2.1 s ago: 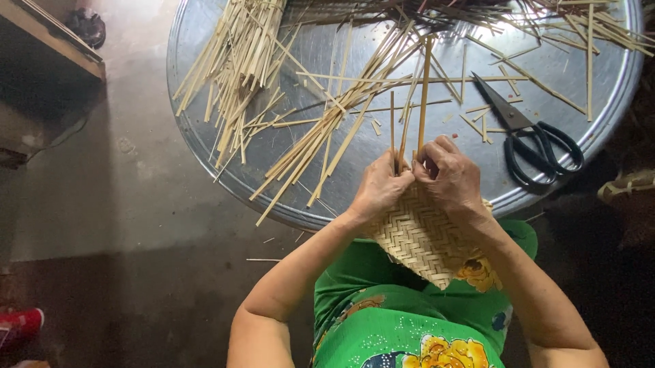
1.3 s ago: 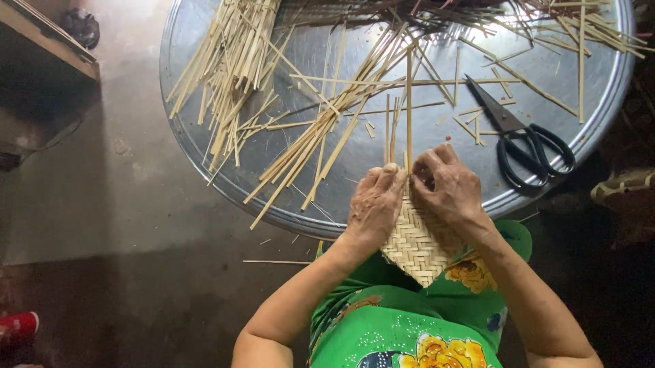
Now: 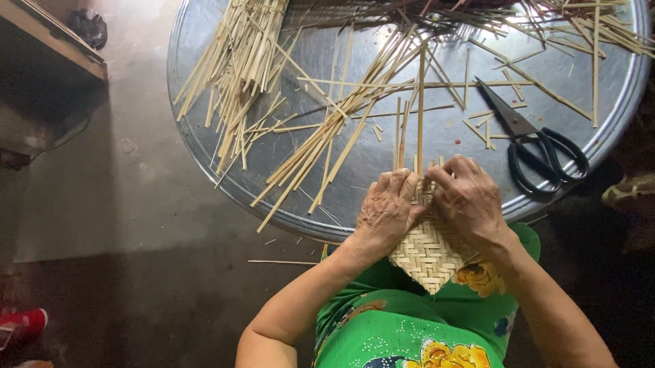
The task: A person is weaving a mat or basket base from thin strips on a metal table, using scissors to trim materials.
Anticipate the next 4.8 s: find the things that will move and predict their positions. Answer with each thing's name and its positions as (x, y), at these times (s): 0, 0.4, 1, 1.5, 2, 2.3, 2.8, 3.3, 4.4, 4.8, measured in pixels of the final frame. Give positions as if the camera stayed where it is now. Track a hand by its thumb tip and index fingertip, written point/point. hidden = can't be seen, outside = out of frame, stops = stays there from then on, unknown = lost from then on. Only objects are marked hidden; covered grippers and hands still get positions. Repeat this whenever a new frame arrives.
left hand: (423, 208)/(418, 177) (430, 208)/(414, 180) (427, 206)/(417, 185) (430, 206)/(417, 183) (429, 208)/(418, 183) (427, 206)/(427, 180) (425, 206)/(433, 180) (444, 191)/(448, 182) (437, 185)/(440, 178) (436, 185)/(447, 183)
right hand: (442, 187)/(431, 181) (437, 187)/(438, 185) (439, 186)/(439, 183) (457, 203)/(445, 193) (458, 202)/(446, 189) (460, 187)/(454, 175) (456, 187)/(453, 177) (472, 180)/(469, 175) (440, 195)/(434, 189) (479, 174)/(473, 168)

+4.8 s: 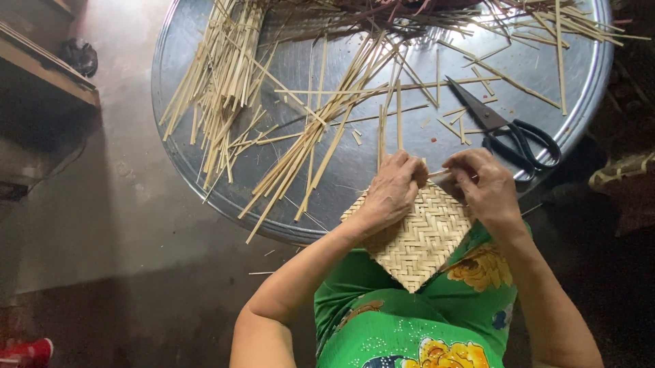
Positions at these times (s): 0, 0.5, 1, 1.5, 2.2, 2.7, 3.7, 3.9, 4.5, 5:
left hand: (414, 183)/(424, 180) (412, 182)/(423, 173) (422, 184)/(425, 179) (421, 184)/(417, 180) (414, 172)/(409, 170) (416, 171)/(412, 170) (406, 170)/(405, 167) (406, 173)/(404, 175) (404, 178)/(402, 177) (415, 187)/(403, 176)
right hand: (454, 169)/(447, 163) (436, 182)/(443, 177) (440, 182)/(447, 180) (435, 182)/(438, 181) (426, 163)/(424, 160) (422, 169)/(419, 159) (413, 172)/(416, 165) (412, 174)/(417, 168) (424, 171)/(418, 169) (420, 173)/(420, 171)

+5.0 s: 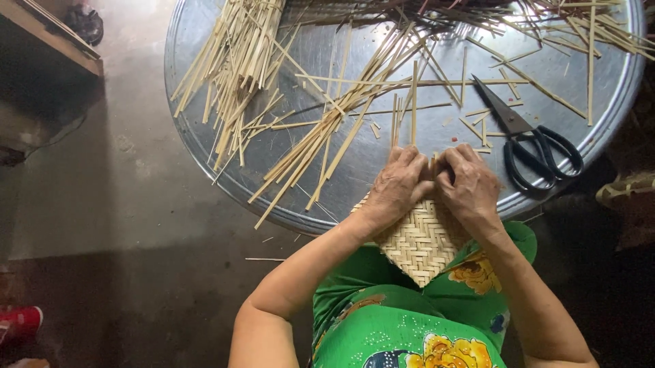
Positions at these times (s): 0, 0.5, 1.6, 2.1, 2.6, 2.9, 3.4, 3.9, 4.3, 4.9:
woven bamboo mat: (421, 224) (421, 225) (419, 229) (422, 230) (420, 229) (419, 228) (410, 213) (409, 210) stops
left hand: (435, 186)/(423, 174) (432, 193)/(427, 170) (428, 184)/(422, 177) (434, 203)/(425, 176) (433, 201)/(426, 176) (390, 188)/(386, 163) (371, 177)/(373, 149) (384, 195)/(380, 175) (400, 189)/(402, 169) (398, 183)/(405, 158)
right hand: (441, 172)/(440, 170) (441, 173)/(442, 173) (429, 168)/(435, 166) (426, 169)/(432, 165) (425, 167)/(429, 165) (451, 165)/(449, 162) (427, 166)/(430, 151) (434, 176)/(430, 169) (426, 154)/(423, 144) (412, 151)/(416, 150)

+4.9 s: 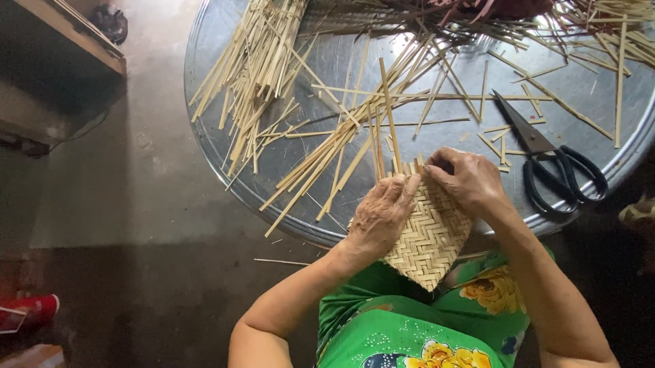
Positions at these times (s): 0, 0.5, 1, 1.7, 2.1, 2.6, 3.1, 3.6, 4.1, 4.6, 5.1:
left hand: (412, 200)/(420, 175) (415, 205)/(424, 175) (408, 203)/(424, 176) (420, 199)/(421, 176) (414, 195)/(430, 174) (405, 213)/(405, 209) (427, 213)/(424, 185) (419, 211)/(422, 187) (413, 209)/(420, 184) (414, 206)/(423, 184) (415, 206)/(427, 183)
right hand: (428, 167)/(431, 166) (426, 171)/(432, 168) (430, 170)/(434, 166) (430, 171)/(436, 166) (435, 166)/(445, 148) (438, 169)/(429, 161) (426, 168)/(427, 163) (430, 171)/(433, 172) (435, 180)/(438, 186) (425, 162)/(431, 167) (424, 161)/(432, 167)

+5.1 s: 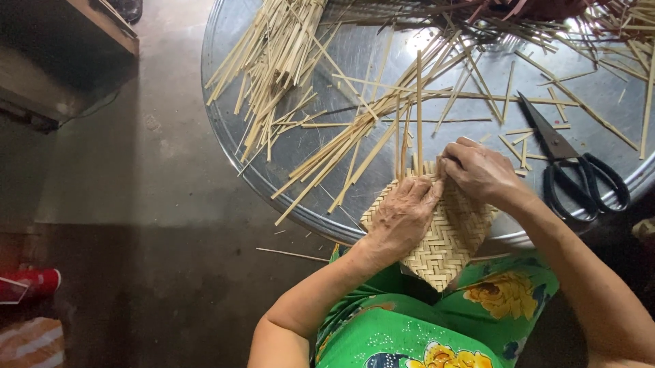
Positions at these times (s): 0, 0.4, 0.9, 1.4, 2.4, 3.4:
left hand: (430, 204)/(445, 182) (429, 204)/(445, 182) (426, 202)/(446, 183) (426, 199)/(444, 192) (416, 205)/(439, 180) (285, 128)/(278, 120)
right hand: (441, 159)/(448, 166) (446, 172)/(448, 168) (445, 176)/(442, 168) (445, 170)/(445, 167) (448, 169)/(447, 162) (428, 198)/(446, 190)

